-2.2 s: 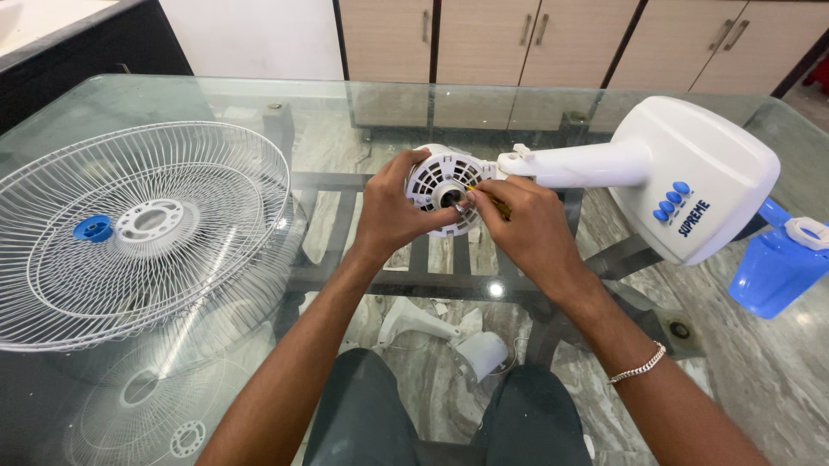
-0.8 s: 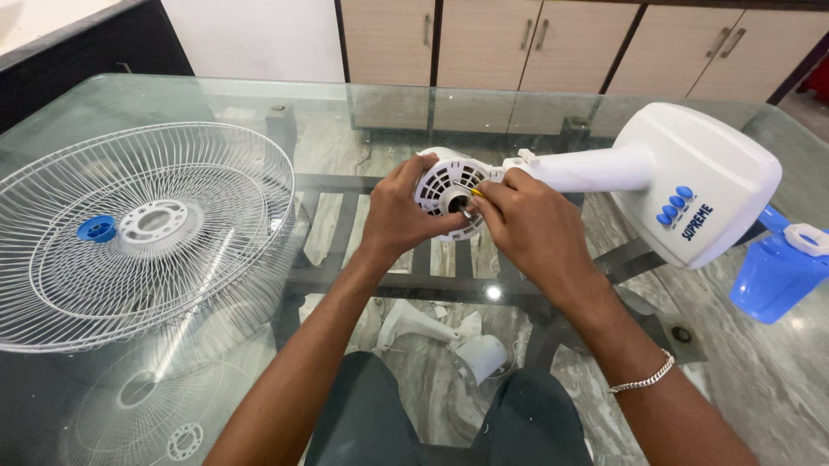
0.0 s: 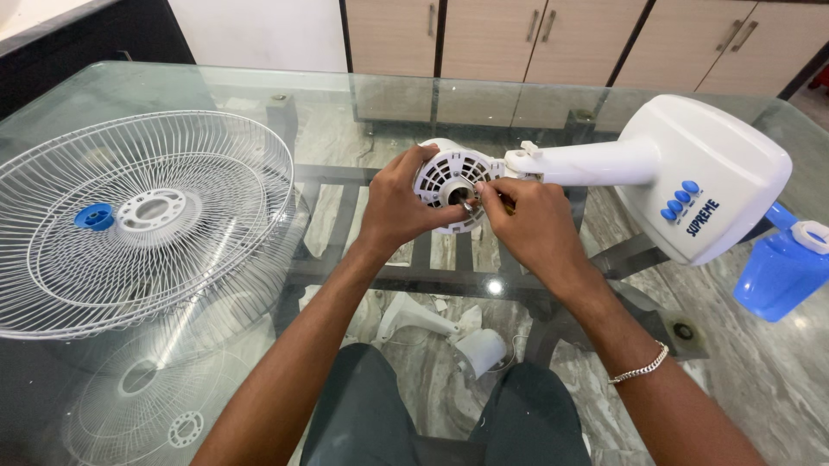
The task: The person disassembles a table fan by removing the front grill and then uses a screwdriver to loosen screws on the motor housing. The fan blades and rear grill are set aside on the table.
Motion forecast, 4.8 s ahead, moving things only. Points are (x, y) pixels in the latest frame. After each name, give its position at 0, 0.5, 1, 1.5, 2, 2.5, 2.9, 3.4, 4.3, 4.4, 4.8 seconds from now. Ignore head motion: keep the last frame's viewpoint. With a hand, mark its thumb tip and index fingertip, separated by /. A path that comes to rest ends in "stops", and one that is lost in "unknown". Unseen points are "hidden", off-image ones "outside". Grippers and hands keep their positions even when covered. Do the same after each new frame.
yellow-handled screwdriver: (500, 198) (500, 198) (479, 186) (502, 197) (499, 198) (483, 183) (505, 192) (499, 196) (488, 181) (502, 196) (501, 196)

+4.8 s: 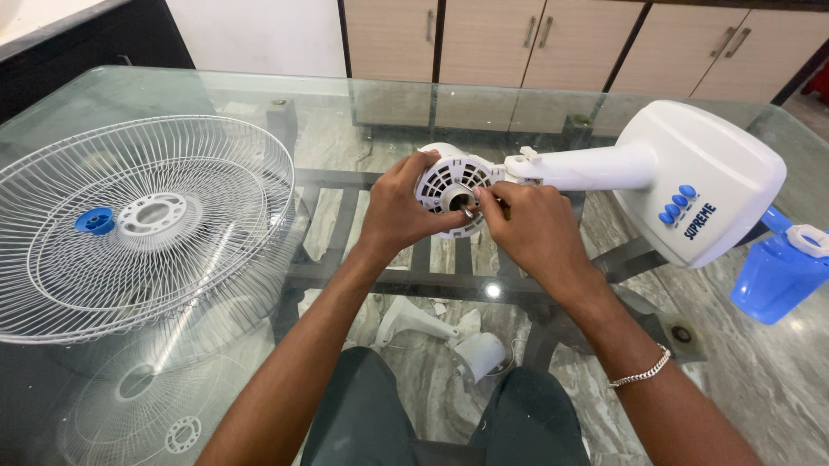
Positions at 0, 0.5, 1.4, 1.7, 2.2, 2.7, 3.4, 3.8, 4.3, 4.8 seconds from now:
yellow-handled screwdriver: (499, 201) (496, 201) hidden hidden hidden (499, 191) (497, 202) (497, 204) (478, 193) (490, 180)
right hand: (481, 194)/(487, 201) (482, 193)/(489, 205) (481, 195)/(488, 194) (478, 200)/(485, 202) (475, 198)/(482, 196) (496, 200)/(487, 185) (479, 199)/(484, 198) (478, 197)/(484, 194) (482, 207)/(482, 187) (493, 193)/(492, 173)

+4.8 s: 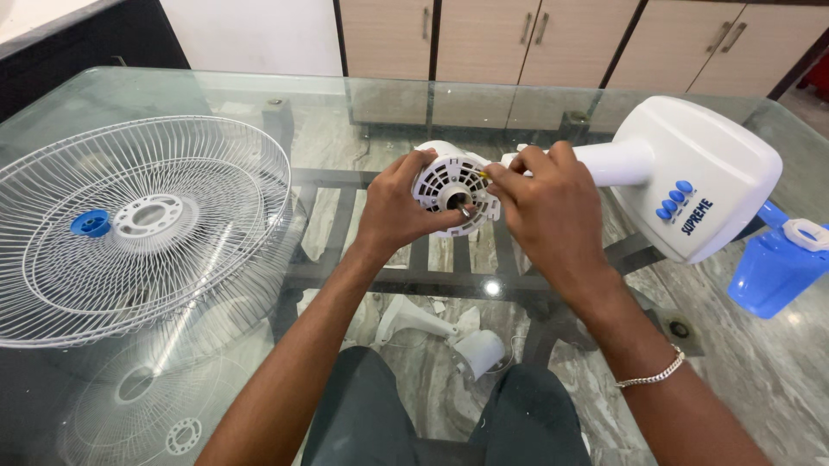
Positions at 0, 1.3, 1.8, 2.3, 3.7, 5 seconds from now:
yellow-handled screwdriver: (487, 177) (582, 278) hidden hidden hidden (566, 194)
left hand: (469, 211)/(434, 157) (466, 211)/(430, 153) (466, 202)/(430, 148) (458, 194)/(432, 140) stops
right hand: (490, 191)/(489, 170) (566, 251)/(587, 253) (522, 209)/(532, 195) (461, 165)/(468, 163) (460, 169)/(463, 166) (572, 211)/(567, 191)

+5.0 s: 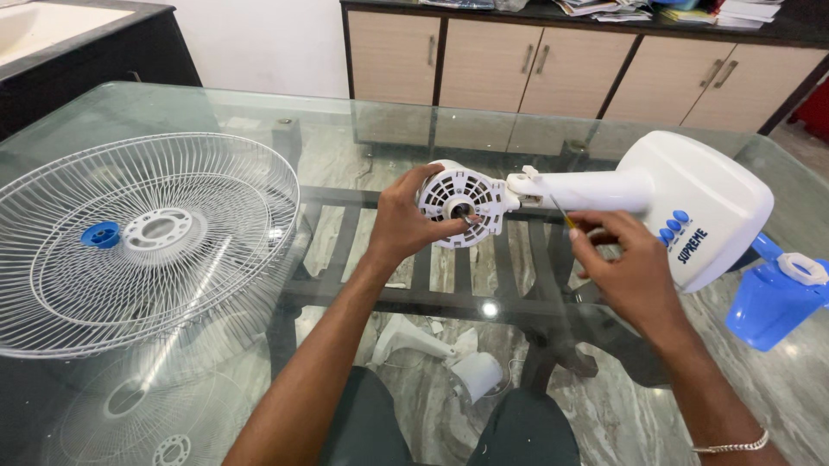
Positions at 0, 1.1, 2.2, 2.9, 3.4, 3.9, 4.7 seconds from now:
yellow-handled screwdriver: (569, 223) (503, 214) (495, 199) (503, 214) (484, 202) (491, 195) (500, 215)
right hand: (574, 238)/(569, 220) (487, 213)/(486, 197) (494, 211)/(492, 192) (486, 210)/(487, 200) (485, 211)/(487, 200) (496, 212)/(491, 198) (483, 209)/(490, 206)

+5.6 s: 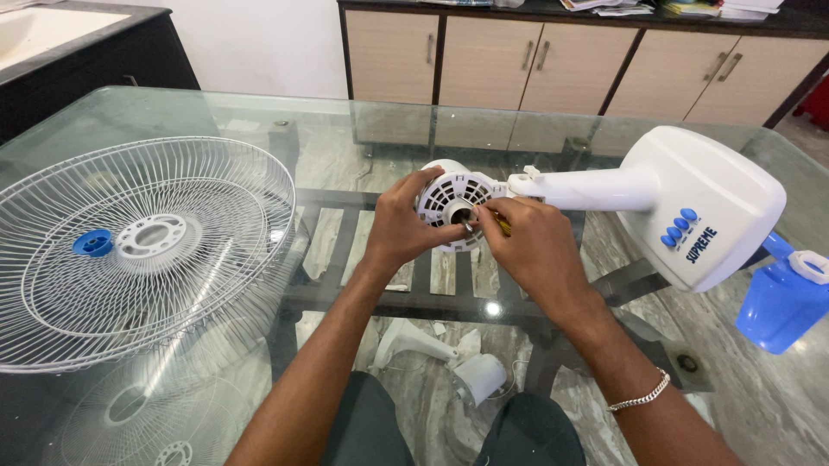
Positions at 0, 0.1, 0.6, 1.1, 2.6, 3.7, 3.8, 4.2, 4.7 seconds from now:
yellow-handled screwdriver: (500, 221) (498, 220) (477, 206) (505, 204) (484, 203) (593, 290) (592, 290) (604, 312) (604, 312)
right hand: (482, 214)/(486, 207) (481, 214)/(487, 207) (477, 220)/(485, 208) (504, 223)/(483, 200) (490, 218)/(488, 201) (586, 292)/(599, 291) (582, 299)/(598, 300) (582, 282)/(600, 286) (500, 230)/(510, 227)

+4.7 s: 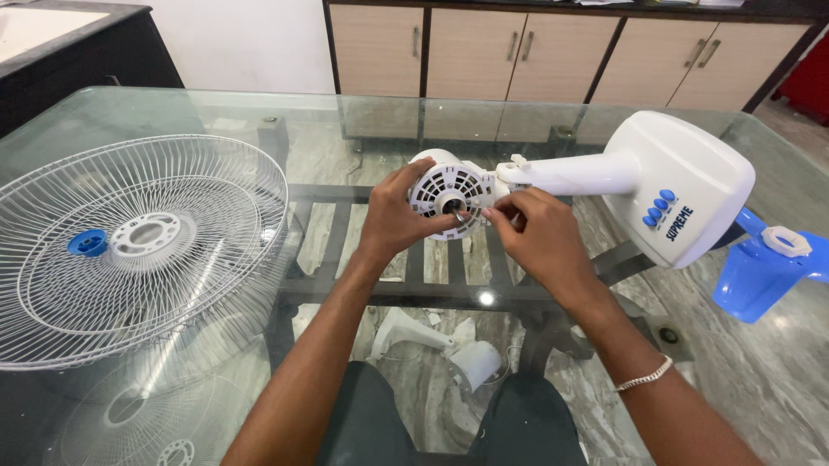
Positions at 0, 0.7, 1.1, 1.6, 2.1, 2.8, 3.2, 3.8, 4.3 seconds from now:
small metal screw: hidden hidden hidden hidden (466, 174) (523, 204) (527, 203) (628, 246) (773, 294)
left hand: (460, 215)/(432, 159) (457, 214)/(432, 157) (458, 218)/(431, 159) (461, 218)/(433, 160) (462, 220)/(433, 161) (451, 240)/(431, 169) (438, 205)/(405, 161) (434, 219)/(413, 190) (438, 220)/(425, 197)
right hand: (488, 215)/(497, 212) (449, 182)/(460, 185) (454, 181)/(460, 184) (456, 188)/(463, 184) (468, 181)/(474, 177) (525, 214)/(529, 198) (529, 213)/(531, 198) (635, 257)/(632, 244) (775, 302)/(778, 291)

